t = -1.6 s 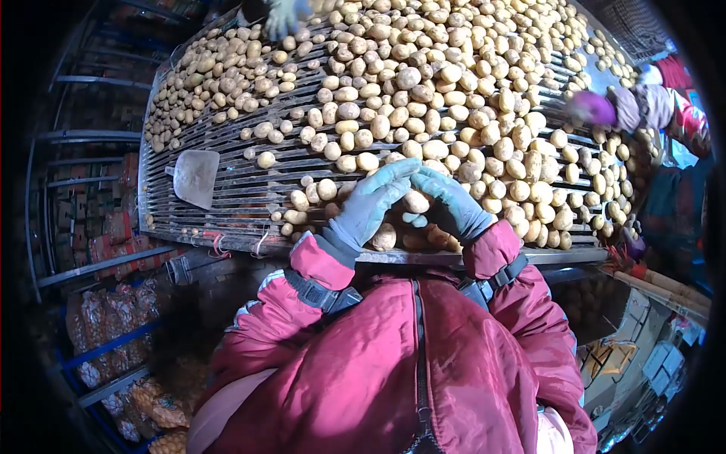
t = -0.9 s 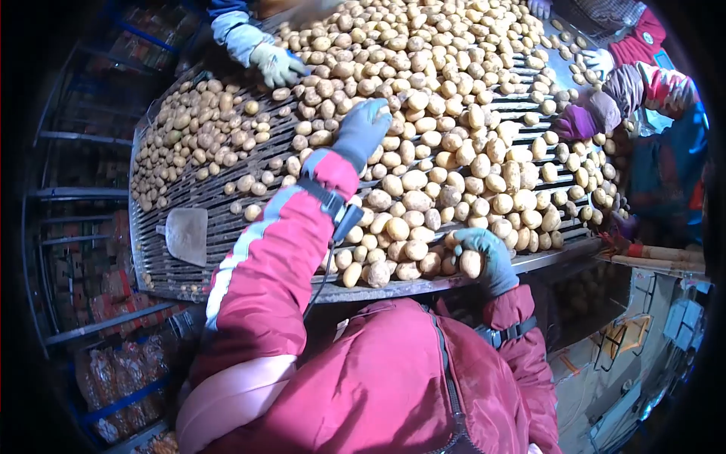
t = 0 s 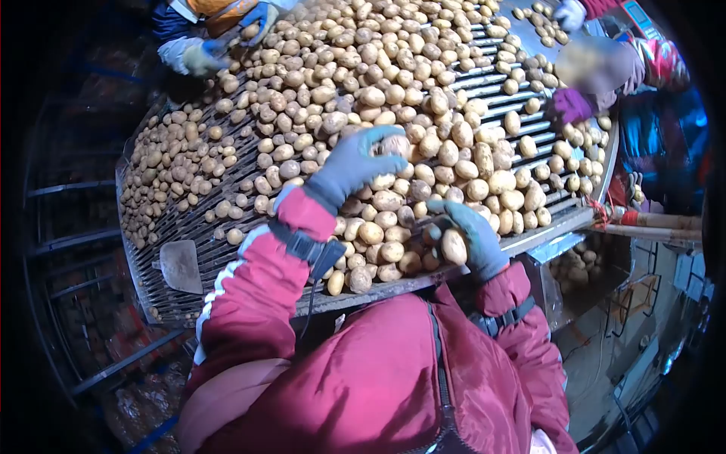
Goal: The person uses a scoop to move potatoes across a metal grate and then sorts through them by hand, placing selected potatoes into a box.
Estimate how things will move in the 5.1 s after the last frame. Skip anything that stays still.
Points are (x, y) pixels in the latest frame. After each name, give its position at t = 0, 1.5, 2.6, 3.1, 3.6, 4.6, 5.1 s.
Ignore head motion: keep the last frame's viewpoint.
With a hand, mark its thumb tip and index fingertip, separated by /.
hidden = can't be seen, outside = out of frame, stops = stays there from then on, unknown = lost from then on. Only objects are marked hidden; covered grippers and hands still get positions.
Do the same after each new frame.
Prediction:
pale oval potato: (454, 246) (421, 337) hidden hidden hidden hidden hidden
large brownish potato: (394, 148) (491, 349) (417, 315) (407, 320) (452, 335) hidden hidden
left hand: (411, 162)/(401, 130) (480, 365)/(501, 340) (414, 319)/(418, 318) (392, 304)/(393, 304) (389, 311)/(391, 317) (413, 179)/(400, 143) (481, 131)/(472, 99)
right hand: (442, 223)/(433, 209) (432, 321)/(426, 314) (445, 324)/(419, 315) (402, 337)/(411, 304) (461, 342)/(458, 325) (442, 246)/(439, 221) (501, 169)/(502, 146)

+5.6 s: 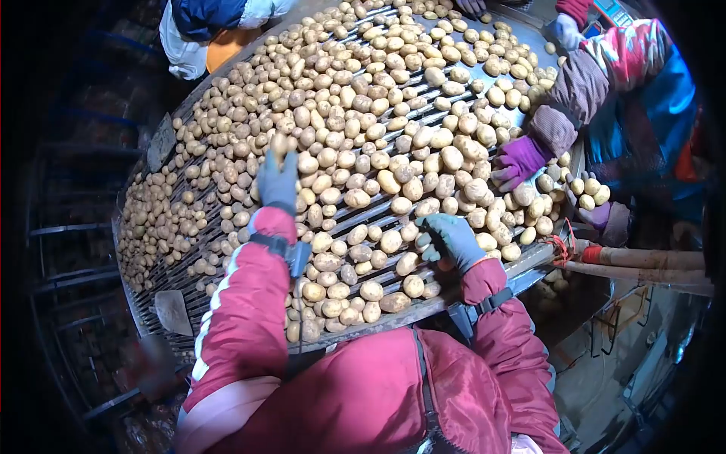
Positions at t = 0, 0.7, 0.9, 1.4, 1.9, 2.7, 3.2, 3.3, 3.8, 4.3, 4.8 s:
round tan potato: hidden hidden hidden hidden hidden hidden hidden (295, 182) (282, 234) (267, 299) (303, 329)
left hand: (293, 158)/(276, 148) (301, 200)/(283, 183) (289, 194)/(271, 174) (298, 134)/(294, 125) (249, 239)/(230, 232) (299, 294)/(278, 275) (294, 195)/(287, 187) (303, 187)/(295, 178) (267, 231)/(283, 225) (270, 289)/(280, 283) (308, 335)/(305, 320)
right hand: (428, 223)/(422, 225) (434, 209)/(430, 218) (437, 209)/(433, 219) (434, 209)/(431, 221) (436, 207)/(432, 220) (434, 207)/(430, 218) (437, 207)/(432, 218) (436, 208)/(432, 217) (436, 208)/(432, 215) (371, 268)/(368, 259) (350, 274)/(348, 265)

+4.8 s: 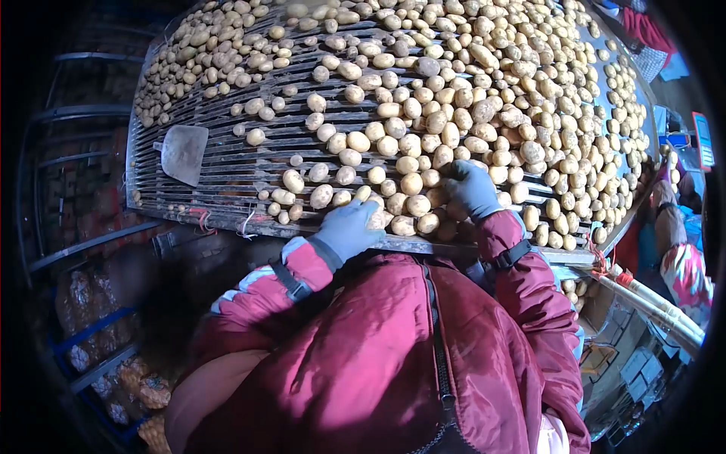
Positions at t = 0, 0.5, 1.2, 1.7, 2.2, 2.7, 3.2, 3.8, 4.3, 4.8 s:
round tan potato: (373, 218) (336, 202) (329, 211) (325, 212) (370, 212) (391, 215) (393, 215) (414, 256) hidden hidden
yellow potato: hidden hidden (402, 170) (414, 184) (472, 266) hidden hidden hidden hidden hidden
left hand: (380, 227)/(377, 209) (356, 193)/(368, 172) (340, 195)/(352, 182) (337, 204)/(346, 186) (383, 209)/(395, 202) (402, 193)/(421, 204) (374, 197)/(403, 199) (343, 191)/(357, 181) (335, 212)/(339, 193) (312, 211)/(305, 186)
right hand: (448, 183)/(449, 173) (419, 217)/(416, 200) (396, 185)/(406, 165) (419, 172)/(411, 166) (483, 253)/(474, 248) (575, 319)/(577, 307) (402, 218)/(401, 201) (406, 256)/(406, 239) (475, 197)/(478, 179) (484, 181)/(485, 176)

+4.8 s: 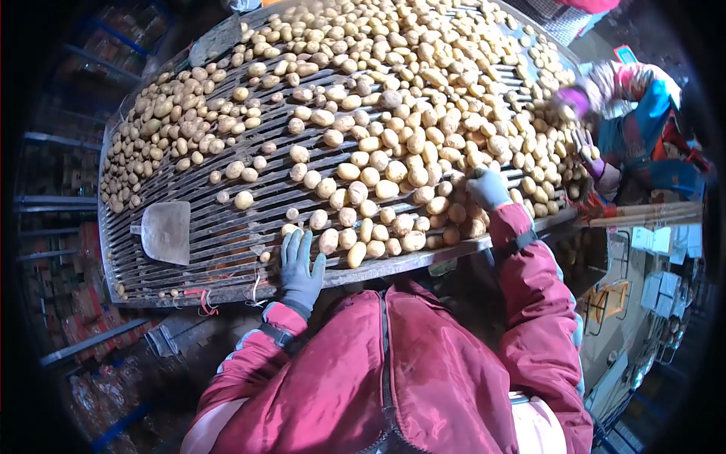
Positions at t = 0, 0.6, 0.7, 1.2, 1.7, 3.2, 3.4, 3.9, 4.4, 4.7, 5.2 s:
brown potato: hidden (386, 94) (381, 93) (352, 86) (346, 97) (494, 371) hidden hidden hidden hidden hidden
left hand: (320, 258)/(308, 236) (321, 251)/(308, 231) (323, 251)/(311, 232) (323, 251)/(311, 233) (318, 256)/(311, 238) (331, 255)/(331, 231) (330, 255)/(329, 231) (332, 257)/(330, 235) (329, 252)/(327, 235) (328, 253)/(327, 236) (323, 253)/(319, 234)
right hand: (469, 181)/(467, 177) (387, 102)/(390, 89) (378, 96)/(384, 86) (345, 89)/(351, 85) (344, 94)/(348, 92) (512, 369)/(505, 370) (498, 361)/(497, 359) (487, 273)/(473, 261) unknown

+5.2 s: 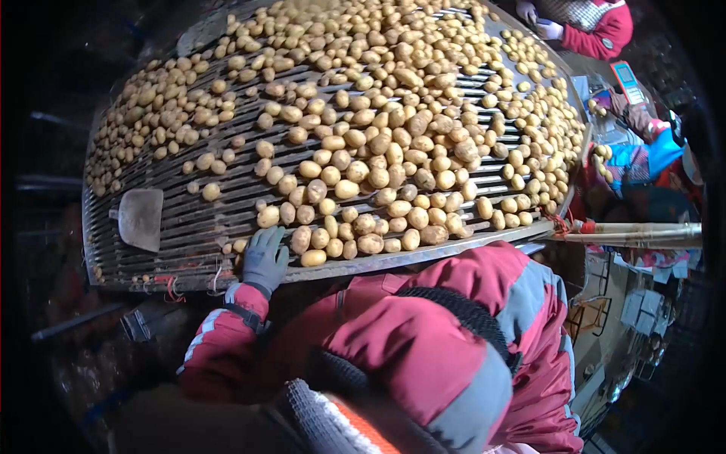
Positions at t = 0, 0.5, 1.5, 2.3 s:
left hand: (283, 249)/(280, 230) (285, 250)/(280, 230) (173, 298)/(164, 287) (146, 275)/(136, 264)

